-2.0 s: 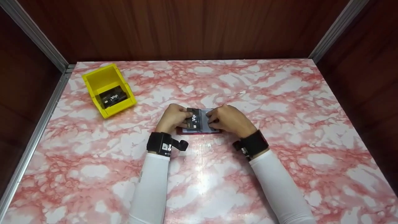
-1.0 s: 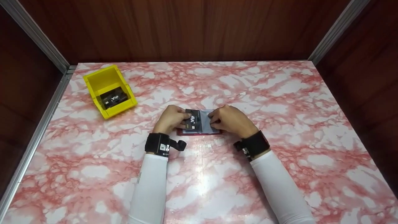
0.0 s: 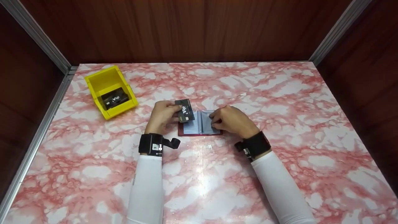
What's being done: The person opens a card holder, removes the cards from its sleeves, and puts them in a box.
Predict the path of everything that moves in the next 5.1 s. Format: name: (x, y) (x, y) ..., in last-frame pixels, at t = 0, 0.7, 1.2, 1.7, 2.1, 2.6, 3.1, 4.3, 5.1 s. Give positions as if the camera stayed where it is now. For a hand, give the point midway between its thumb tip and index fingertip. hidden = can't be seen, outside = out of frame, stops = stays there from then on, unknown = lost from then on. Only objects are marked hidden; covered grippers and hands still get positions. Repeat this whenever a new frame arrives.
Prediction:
black VIP card: (184, 110) (141, 94) (116, 99) (116, 102) (116, 103) stops
left hand: (183, 104) (137, 93) (115, 101) (115, 103) (114, 102) (113, 103) (115, 102) (139, 82) (192, 117)

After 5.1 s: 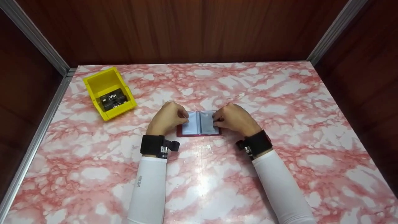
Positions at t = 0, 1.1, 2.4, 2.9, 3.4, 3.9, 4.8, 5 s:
left hand: (191, 117) (189, 118) (179, 114) (185, 110) (200, 115) (200, 117) stops
right hand: (217, 122) (203, 122) (183, 124) (200, 113) (212, 119) stops

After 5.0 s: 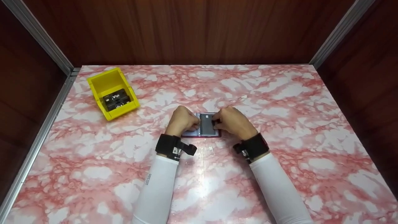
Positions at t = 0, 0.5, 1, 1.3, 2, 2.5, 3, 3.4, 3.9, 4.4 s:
plain black chip card: (207, 124) (206, 124) (205, 124) (204, 124) (200, 124) (201, 123) (198, 123) stops

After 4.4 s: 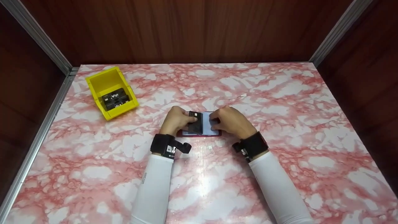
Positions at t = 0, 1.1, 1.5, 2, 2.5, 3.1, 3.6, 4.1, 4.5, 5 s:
plain black chip card: (195, 123) (187, 115) (182, 111) (140, 92) (114, 97) (116, 102) stops
left hand: (197, 118) (186, 110) (180, 106) (137, 91) (117, 99) (119, 103) stops

